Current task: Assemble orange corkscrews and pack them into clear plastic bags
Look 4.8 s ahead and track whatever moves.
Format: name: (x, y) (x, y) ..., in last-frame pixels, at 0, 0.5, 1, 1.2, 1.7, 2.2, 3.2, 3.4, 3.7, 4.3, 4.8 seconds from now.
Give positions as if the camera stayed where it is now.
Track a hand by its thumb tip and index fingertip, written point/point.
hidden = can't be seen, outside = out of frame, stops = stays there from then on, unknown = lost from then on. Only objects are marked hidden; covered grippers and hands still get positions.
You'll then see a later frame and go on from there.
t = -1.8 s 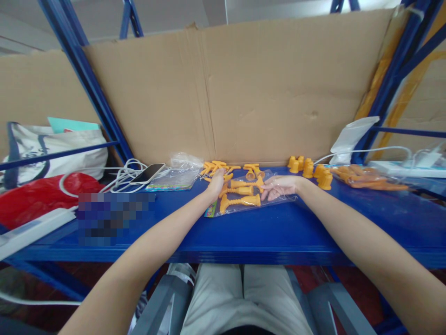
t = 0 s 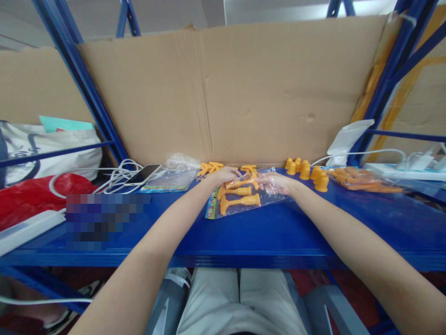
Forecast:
assembled orange corkscrew: (254, 172) (254, 172) (254, 172) (254, 172) (254, 172) (254, 172) (254, 172) (254, 172) (254, 172) (262, 174) (271, 167)
left hand: (236, 181)/(242, 179) (243, 173)/(246, 174) (247, 174)/(251, 174) (249, 175)/(252, 175) (248, 177)/(251, 176) (239, 178)/(246, 176) (239, 185)/(242, 190) stops
right hand: (250, 181)/(256, 184) (249, 179)/(252, 188) (247, 191)/(245, 190) (248, 193)/(250, 190) (252, 197)/(250, 197) (248, 198)/(242, 195) (272, 170)/(266, 167) (269, 172)/(257, 166) (265, 170)/(252, 170) (266, 174)/(259, 174) (278, 167)/(272, 166)

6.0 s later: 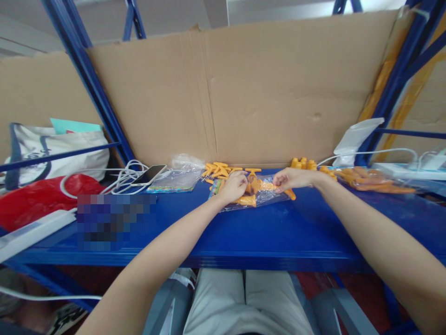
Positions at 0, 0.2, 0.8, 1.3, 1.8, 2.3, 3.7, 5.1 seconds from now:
assembled orange corkscrew: (276, 187) (273, 187) (270, 186) (266, 190) (267, 190) (265, 187) (246, 187) hidden
left hand: (242, 184)/(246, 187) (241, 182)/(247, 183) (244, 178)/(247, 181) (250, 183)/(249, 181) (250, 186)/(250, 182) (242, 175)/(247, 175) (233, 169)/(238, 172) (231, 177)/(232, 178)
right hand: (274, 195)/(276, 189) (272, 193)/(273, 189) (267, 188)/(266, 187) (266, 186)/(262, 184) (268, 183)/(276, 189) (267, 181)/(271, 182) (260, 190)/(258, 185) (266, 174)/(260, 174)

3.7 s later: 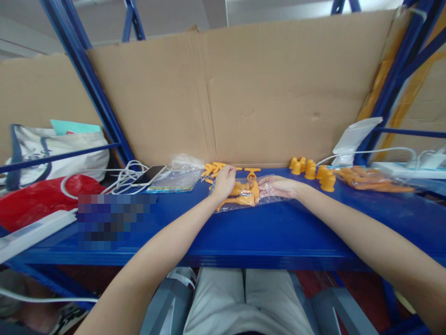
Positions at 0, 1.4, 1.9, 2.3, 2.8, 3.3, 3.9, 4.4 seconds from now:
clear plastic bag of corkscrews: (249, 193) (246, 195) (245, 193) (251, 192) (257, 186) stops
assembled orange corkscrew: (252, 173) (259, 174) (290, 174) (284, 187) (281, 182) (274, 184) stops
left hand: (232, 169)/(237, 172) (231, 177)/(232, 178) (219, 192)/(213, 199) unknown
right hand: (259, 190)/(257, 185) (265, 174)/(259, 174) (295, 174)/(290, 174) (282, 192)/(283, 191) (282, 185)/(281, 188) (270, 184)/(267, 182) (274, 176)/(273, 179) (276, 180)/(281, 187)

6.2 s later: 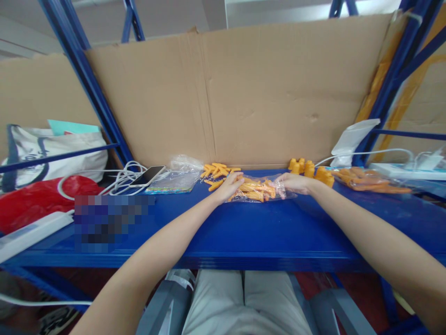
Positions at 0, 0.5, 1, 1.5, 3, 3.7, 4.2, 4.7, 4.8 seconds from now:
clear plastic bag of corkscrews: (256, 190) (255, 190) (255, 189) (256, 192) (258, 206) (261, 210) (258, 205) stops
left hand: (243, 179)/(245, 173) (241, 181)/(244, 174) (237, 175)/(244, 183) (244, 175)/(245, 187) (236, 183)/(234, 182) (238, 184)/(237, 181) (231, 184)/(236, 186) (236, 186)/(238, 179) (236, 184)/(239, 178)
right hand: (269, 190)/(278, 193) (271, 191)/(279, 193) (270, 178)/(276, 187) (274, 173)/(278, 177) (270, 180)/(271, 178) (271, 181)/(269, 178) (272, 180)/(270, 184) unknown

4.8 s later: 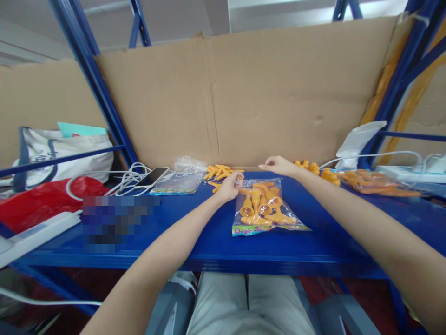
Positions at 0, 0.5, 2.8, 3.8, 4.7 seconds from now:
clear plastic bag of corkscrews: (264, 207) (263, 207) hidden (374, 175) (374, 175)
orange corkscrew sleeve: (334, 181) (334, 181) (334, 181) (329, 186) (279, 183)
left hand: (239, 186)/(243, 180) (240, 178)/(245, 175) (232, 175)/(233, 167) (225, 187)/(231, 186) (230, 178)/(232, 176)
right hand: (257, 168)/(266, 171) (257, 184)/(254, 184) unknown

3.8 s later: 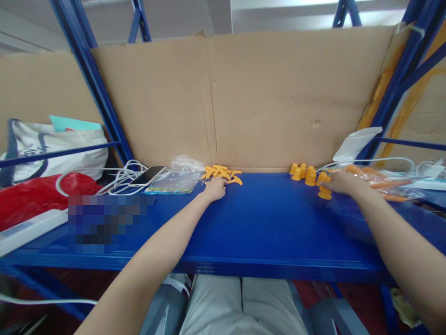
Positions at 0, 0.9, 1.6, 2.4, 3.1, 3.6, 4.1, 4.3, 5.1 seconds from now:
orange corkscrew sleeve: (325, 190) (276, 185) (274, 182) (274, 182) (274, 181) (273, 181) (273, 182) (270, 182) (266, 184)
orange corkscrew handle with metal spiral: (232, 181) (236, 174) (233, 180) (228, 189) (233, 183) (235, 183) (234, 185) (234, 183) (240, 190)
left hand: (222, 188)/(227, 187) (227, 179)/(230, 176) (231, 171)/(231, 173) (237, 180)/(236, 182) (234, 177)/(233, 174) (237, 184)/(235, 174) (237, 186)/(235, 185) (235, 183)/(234, 182) (239, 191)/(240, 192)
right hand: (320, 180)/(329, 181) (269, 180)/(275, 182) (266, 186)/(273, 187) (266, 186)/(272, 186) (266, 186)/(272, 187) (266, 186)/(272, 187) (265, 187)/(270, 188) (263, 188)/(269, 189) (265, 187)/(259, 180)

